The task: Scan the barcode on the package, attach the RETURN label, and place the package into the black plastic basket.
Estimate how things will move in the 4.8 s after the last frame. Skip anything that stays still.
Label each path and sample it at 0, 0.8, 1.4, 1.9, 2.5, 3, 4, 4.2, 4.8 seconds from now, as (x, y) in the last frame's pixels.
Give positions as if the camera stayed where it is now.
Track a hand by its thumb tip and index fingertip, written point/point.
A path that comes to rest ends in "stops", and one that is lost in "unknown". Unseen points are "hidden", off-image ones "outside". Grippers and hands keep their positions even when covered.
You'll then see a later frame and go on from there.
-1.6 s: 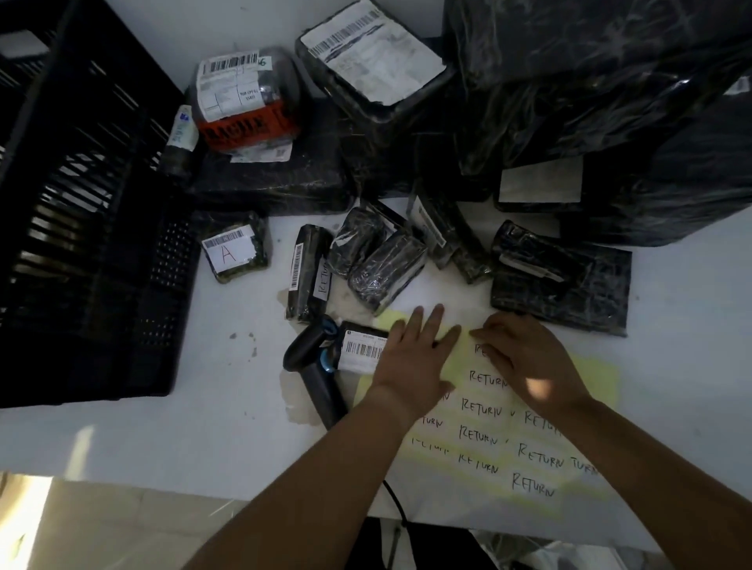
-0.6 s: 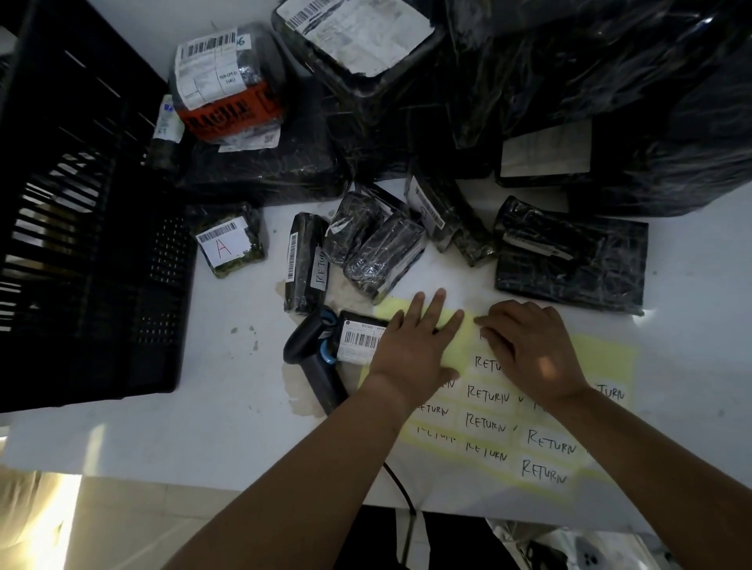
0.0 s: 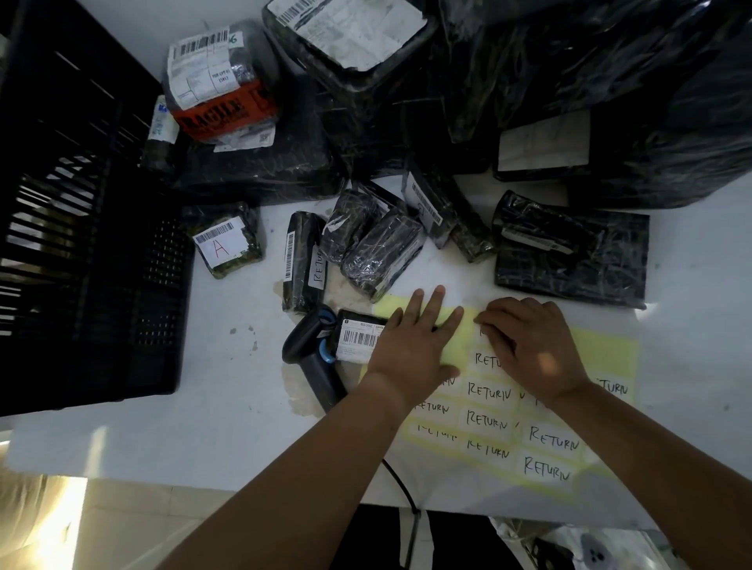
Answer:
flat black package with white label: (358, 337) (358, 337) (358, 337) (374, 339) (423, 346) (432, 340) (426, 347) stops
white RETURN label: hidden (508, 342) (523, 330) (538, 318) (478, 342) (534, 311) (444, 354) stops
left hand: (457, 365)/(461, 302) (457, 366)/(461, 303) (457, 366)/(461, 303) (474, 339)/(464, 286) (382, 379)/(396, 306) (410, 360)/(406, 350) (402, 348)/(388, 346) (408, 352)/(392, 353) (407, 353)/(391, 354)
right hand: (491, 326)/(482, 322) (490, 327)/(483, 326) (503, 319)/(499, 324) (561, 301)/(550, 309) (474, 340)/(473, 324) (534, 309)/(537, 290) (441, 349)/(445, 345) (438, 349)/(438, 343) (442, 355)/(454, 350)

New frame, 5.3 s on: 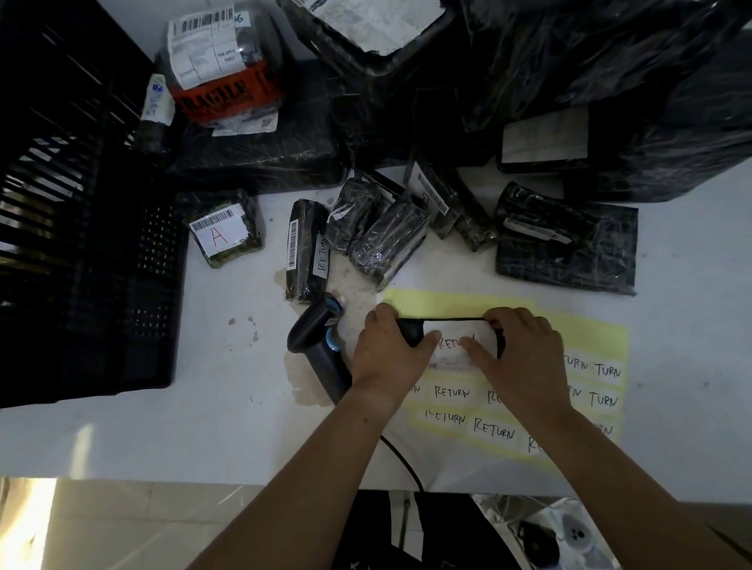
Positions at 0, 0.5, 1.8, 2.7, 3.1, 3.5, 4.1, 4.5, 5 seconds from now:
flat black package with white label: (451, 342) (447, 316) (404, 275) outside (75, 177) (124, 192) (20, 174) (38, 176) (38, 176)
white RETURN label: (456, 343) (455, 317) (413, 272) outside (91, 176) (136, 193) (25, 174) (42, 178) (42, 178)
left hand: (438, 329)/(401, 315) (438, 315)/(410, 304) (369, 257)/(347, 253) outside outside outside outside outside (266, 264)/(260, 249)
right hand: (468, 340)/(488, 325) (461, 307)/(482, 282) (438, 263)/(446, 238) outside outside (53, 196)/(76, 177) outside outside (332, 344)/(353, 302)

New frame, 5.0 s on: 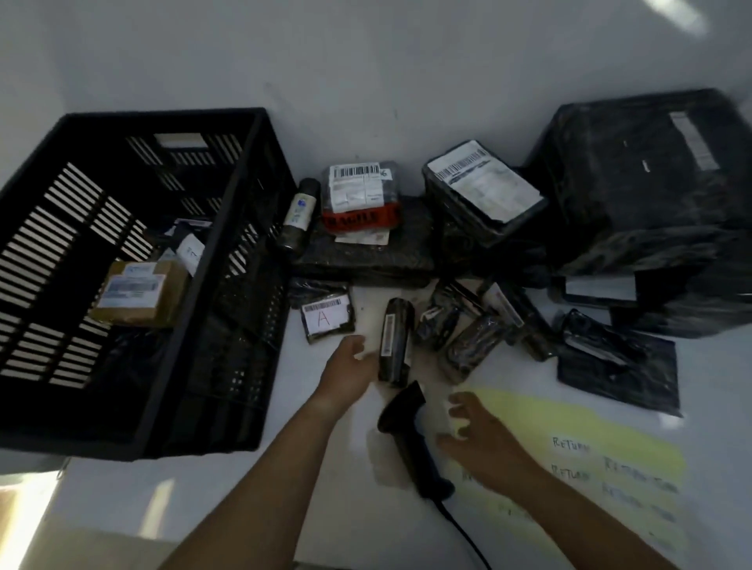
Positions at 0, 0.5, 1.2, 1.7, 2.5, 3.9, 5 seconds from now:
long narrow black package: (396, 342) (387, 338) (347, 345) (372, 348) (375, 348) (468, 410) (453, 402)
black handheld barcode scanner: (412, 437) (409, 427) (447, 434) (433, 472) (448, 457) (383, 426) (383, 426)
left hand: (377, 352)/(364, 337) (380, 353)/(375, 355) (302, 356)/(319, 348) (306, 345)/(330, 344) (311, 350)/(334, 344) (455, 420)/(442, 414) (511, 468)/(521, 427)
right hand: (433, 432)/(446, 395) (406, 464)/(417, 425) (441, 476)/(423, 476) (437, 560)/(419, 518) (434, 513)/(430, 498) (560, 471)/(554, 440) (538, 447)/(533, 443)

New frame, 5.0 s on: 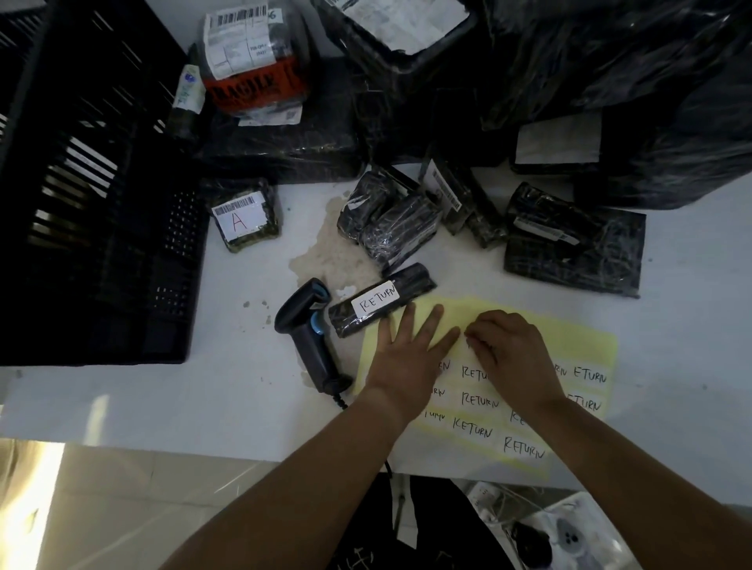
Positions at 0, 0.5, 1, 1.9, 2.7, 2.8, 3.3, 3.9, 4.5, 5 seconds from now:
long narrow black package: (381, 300) (381, 300) (381, 300) (381, 300) (381, 300) (381, 300) (389, 298) (392, 305) (392, 347) (366, 360)
white RETURN label: hidden hidden hidden hidden hidden hidden (533, 300) (470, 309) (369, 358) (336, 381)
left hand: (442, 360)/(456, 320) (438, 363)/(455, 320) (439, 363)/(449, 318) (440, 363)/(450, 318) (439, 364)/(452, 318) (439, 364)/(452, 318) (377, 339)/(373, 292) (374, 328)/(378, 298) (376, 370)/(373, 330) (354, 378)/(344, 346)
right hand: (475, 339)/(471, 335) (477, 338)/(472, 336) (475, 340)/(468, 333) (473, 339)/(469, 330) (485, 332)/(483, 336) (504, 319)/(499, 323) (536, 297)/(541, 292) (480, 311)/(475, 288) (386, 339)/(389, 338) (341, 377)/(350, 359)

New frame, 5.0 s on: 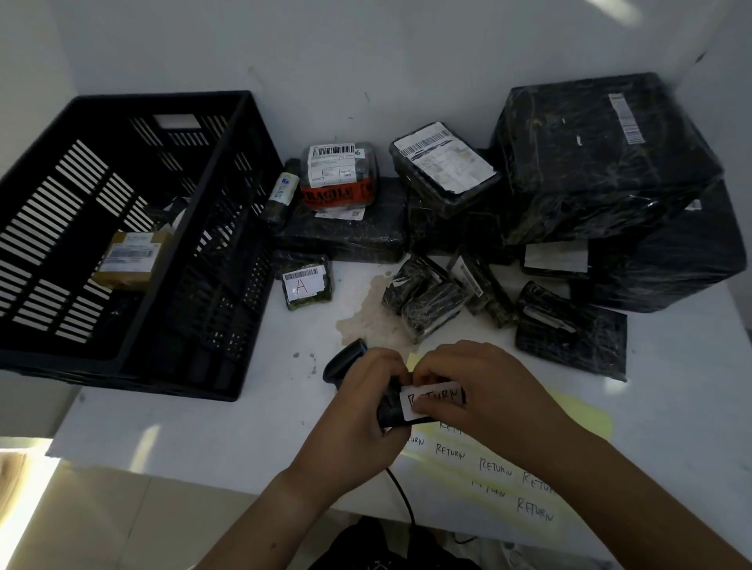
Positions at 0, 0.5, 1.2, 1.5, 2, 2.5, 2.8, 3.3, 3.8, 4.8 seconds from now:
long narrow black package: (421, 402) (422, 395) (434, 378) (438, 367) (444, 355) (421, 329) (312, 268) (110, 153) (191, 189) (196, 198)
white RETURN label: (431, 398) (424, 395) (430, 381) (432, 373) (438, 360) (411, 334) (308, 273) (111, 152) (182, 187) (193, 200)
left hand: (413, 414)/(412, 387) (407, 415)/(410, 383) (410, 363)/(397, 363) (407, 350)/(398, 340) (429, 344)/(407, 326) (366, 303)/(375, 302) (220, 244)/(230, 223) (16, 180)/(13, 159) (45, 179)/(41, 148) (54, 167)/(59, 145)
right hand: (411, 408)/(419, 396) (421, 390)/(426, 394) (453, 369)/(463, 337) (463, 351)/(476, 338) (462, 347)/(485, 332) (466, 326)/(465, 300) (361, 273)/(363, 253) (135, 160)/(142, 150) (194, 198)/(201, 198) (130, 171)/(158, 147)

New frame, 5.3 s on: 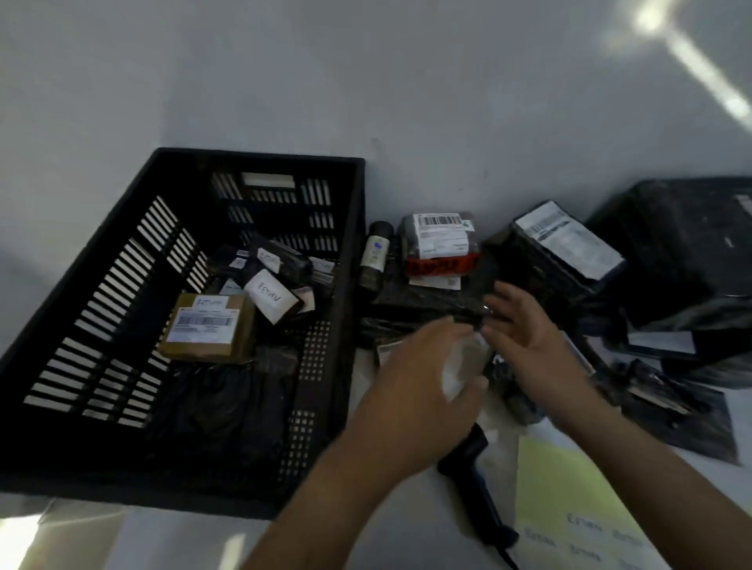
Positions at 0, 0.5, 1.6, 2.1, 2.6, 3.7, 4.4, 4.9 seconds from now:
small square package marked A: (390, 351) (398, 354) (475, 416) (524, 418) (519, 408) (459, 398) (465, 429) (548, 479)
black handheld barcode scanner: (474, 484) (469, 478) (669, 515) (729, 568) (747, 564) (552, 462) (464, 477) (469, 458)
left hand: (483, 371)/(477, 316) (400, 367)/(369, 339) (438, 420)/(468, 408) (497, 423)/(523, 405) (501, 409)/(517, 402) (435, 399)/(454, 384) (457, 446)/(456, 421) (545, 486)/(534, 461)
right hand: (484, 327)/(493, 283) (460, 477)/(498, 426) outside/(629, 525) outside outside/(681, 566) (535, 505)/(531, 460) (436, 493)/(446, 446) (663, 531)/(661, 501)

